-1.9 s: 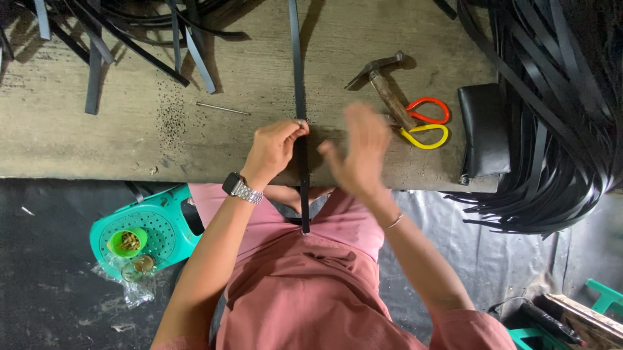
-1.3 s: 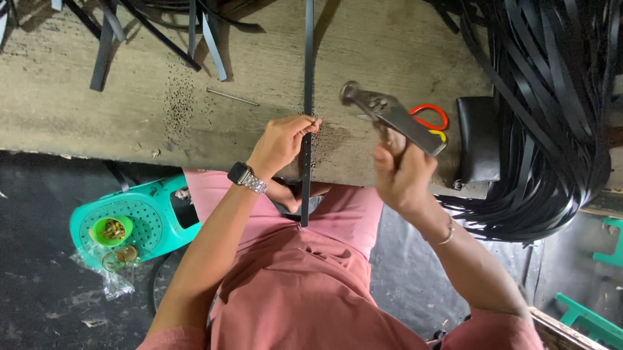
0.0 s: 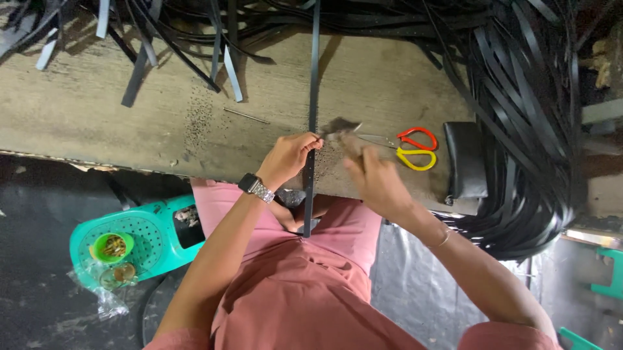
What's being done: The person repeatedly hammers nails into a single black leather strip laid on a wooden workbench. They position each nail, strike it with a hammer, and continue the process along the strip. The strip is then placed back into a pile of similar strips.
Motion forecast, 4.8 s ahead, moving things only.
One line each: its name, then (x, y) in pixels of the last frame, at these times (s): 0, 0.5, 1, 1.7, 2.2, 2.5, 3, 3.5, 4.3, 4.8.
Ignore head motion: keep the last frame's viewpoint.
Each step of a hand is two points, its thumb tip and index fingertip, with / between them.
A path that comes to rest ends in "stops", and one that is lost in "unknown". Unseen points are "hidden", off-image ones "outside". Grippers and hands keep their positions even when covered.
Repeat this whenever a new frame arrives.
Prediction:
claw hammer with wooden handle: (352, 145) (389, 107) (391, 109) (391, 109) (391, 109) (391, 109) (386, 109) (364, 139) (381, 137) (485, 157)
thin metal hole punch: (319, 139) (320, 139) (293, 124) (308, 129) (310, 129) (314, 130) (319, 139) stops
left hand: (316, 143)/(319, 149) (323, 144)/(320, 145) (296, 119)/(300, 124) (312, 127)/(314, 128) (316, 129)/(318, 134) (316, 133)/(319, 140) (309, 139)/(315, 145) (311, 140)/(313, 150) stops
right hand: (346, 157)/(362, 163) (368, 129)/(378, 108) (305, 156)/(315, 139) (305, 167)/(317, 142) (306, 167)/(318, 144) (322, 156)/(333, 135) (384, 123)/(393, 133) (365, 162)/(372, 169) (379, 161)/(380, 183) (408, 177)/(393, 194)

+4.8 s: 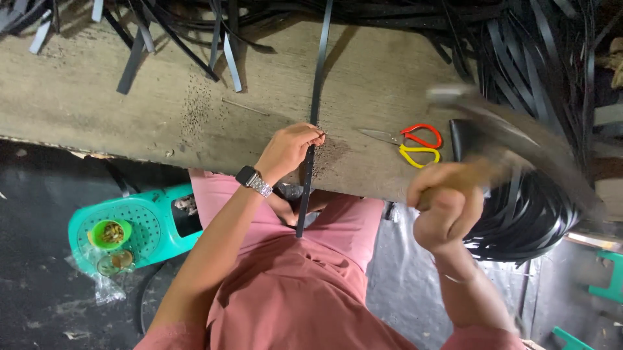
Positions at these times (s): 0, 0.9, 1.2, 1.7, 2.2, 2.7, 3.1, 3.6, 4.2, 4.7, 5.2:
claw hammer with wooden handle: (490, 163) (402, 116) (402, 116) (402, 116) (402, 116) (402, 116) (402, 116) (388, 113) (390, 137) (343, 134) (351, 139)
thin metal hole punch: (321, 134) (323, 136) (305, 118) (293, 99) (306, 121) (309, 121) (314, 126) (317, 132) stops
left hand: (313, 136)/(316, 147) (323, 138)/(319, 141) (306, 117)/(309, 122) (294, 90)/(297, 97) (307, 114)/(310, 119) (312, 117)/(312, 121) (317, 126)/(317, 133) (312, 129)/(317, 138) (311, 133)/(314, 139) stops
right hand: (408, 179)/(392, 196) (320, 148)/(323, 131) (307, 151)/(320, 137) (308, 149)/(318, 124) (307, 160)/(318, 140) (307, 159)/(319, 140) (359, 133)/(376, 120) (384, 126)/(397, 124) (360, 155)/(379, 152) (346, 148)/(364, 142) (361, 152)/(380, 149)

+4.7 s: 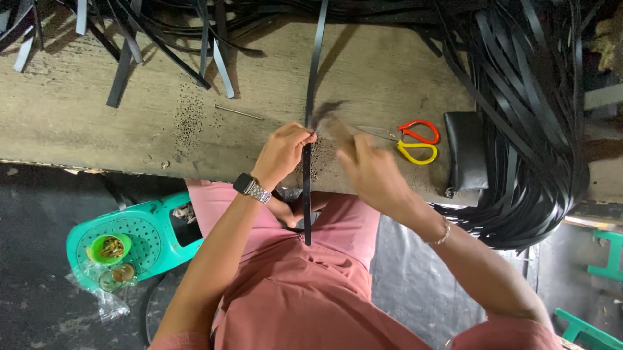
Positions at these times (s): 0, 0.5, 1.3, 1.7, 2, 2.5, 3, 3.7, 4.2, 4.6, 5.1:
claw hammer with wooden handle: (341, 135) (348, 138) (393, 95) (393, 95) (393, 95) (393, 95) (393, 95) (393, 95) (392, 98) (354, 125) (389, 116)
thin metal hole punch: (313, 134) (314, 132) (313, 135) (287, 94) (299, 116) (303, 114) (301, 114) (311, 122) stops
long black leather strip: (309, 120) (309, 118) (311, 117) (311, 117) (310, 114) (310, 109) stops
left hand: (311, 137)/(312, 141) (311, 136)/(313, 140) (316, 135)/(314, 140) (285, 86)/(295, 92) (298, 108)/(305, 110) (308, 112)/(312, 117) (304, 112)/(310, 118) (311, 122)/(314, 129) (314, 124)/(313, 130) (309, 125)/(310, 134) (306, 124)/(309, 133)
right hand: (344, 149)/(362, 141) (359, 151)/(378, 147) (310, 147)/(313, 129) (305, 144)/(315, 121) (304, 150)/(312, 123) (304, 148)/(313, 122) (305, 148)/(313, 122) (366, 117)/(386, 103) (395, 121)/(404, 136) (359, 148)/(378, 159) (367, 148)/(381, 152)

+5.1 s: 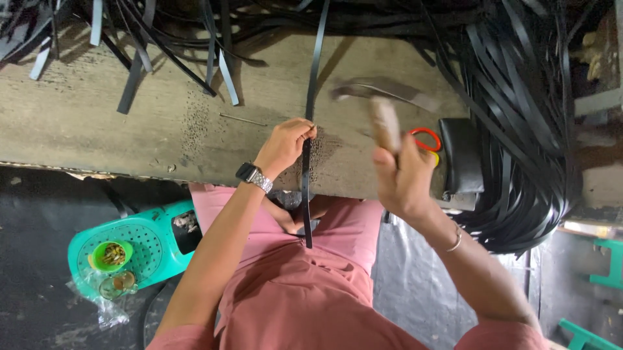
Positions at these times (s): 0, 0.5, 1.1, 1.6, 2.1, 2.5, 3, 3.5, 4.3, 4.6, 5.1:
claw hammer with wooden handle: (386, 121) (398, 118) (358, 128) (383, 102) (383, 102) (383, 102) (383, 102) (386, 102) (369, 101) (360, 101) (398, 105)
thin metal hole punch: (313, 128) (316, 126) (317, 128) (317, 125) (302, 103) (303, 105) (309, 106) (313, 113) (314, 118) stops
left hand: (307, 130)/(309, 138) (308, 131)/(309, 140) (309, 130)/(308, 139) (317, 129)/(315, 130) (303, 98)/(306, 101) (308, 104)/(310, 108) (313, 108)/(315, 113) (316, 115)/(315, 122) (316, 122)/(312, 127) stops
right hand: (365, 150)/(378, 155) (350, 151)/(373, 160) (355, 150)/(374, 154) (352, 129)/(354, 110) (302, 144)/(316, 122) (304, 143)/(314, 120) (304, 145)/(316, 120) (381, 116)/(396, 111) (359, 125)/(369, 129) (360, 126)/(374, 134) (361, 124)/(374, 138)

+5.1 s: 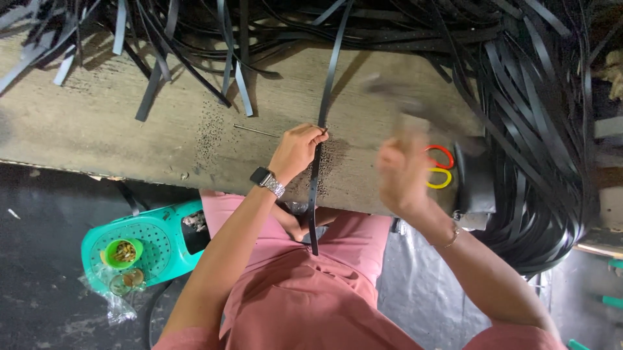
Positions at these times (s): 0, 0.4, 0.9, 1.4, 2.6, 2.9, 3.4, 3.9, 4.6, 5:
claw hammer with wooden handle: (411, 126) (433, 131) (409, 103) (403, 109) (403, 109) (403, 109) (393, 96) (376, 96) (385, 98) (378, 120)
thin metal hole punch: (324, 131) (325, 130) (325, 129) (319, 123) (318, 115) (321, 122) stops
left hand: (326, 135)/(323, 140) (326, 137)/(321, 140) (331, 137)/(326, 141) (318, 114)/(321, 120) (328, 114)/(326, 119) (327, 121)/(326, 126) (325, 122)/(323, 128) stops
right hand: (372, 144)/(384, 157) (393, 163)/(394, 158) (401, 119)/(417, 108) (316, 147)/(326, 131) (315, 148)/(326, 127) (369, 123)/(382, 111) (387, 113)/(399, 115) (366, 121)/(382, 124) (377, 127)/(390, 135) (377, 140)/(392, 138)

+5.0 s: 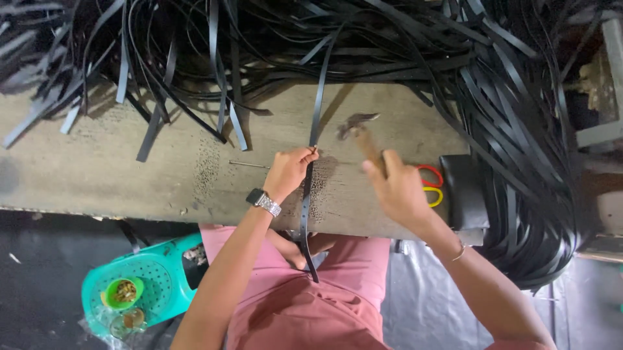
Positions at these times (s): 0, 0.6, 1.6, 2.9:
claw hammer with wooden handle: (367, 146) (382, 140) stops
thin metal hole punch: (314, 150) (315, 147) (240, 165) (240, 165)
long black leather strip: (312, 147) (315, 146) (332, 152) hidden
left hand: (315, 155)/(314, 159) (318, 153)/(315, 154) (281, 166)/(287, 161) outside
right hand: (367, 165)/(381, 163) (314, 178)/(323, 168) (330, 181)/(326, 177) (478, 30)/(491, 11)

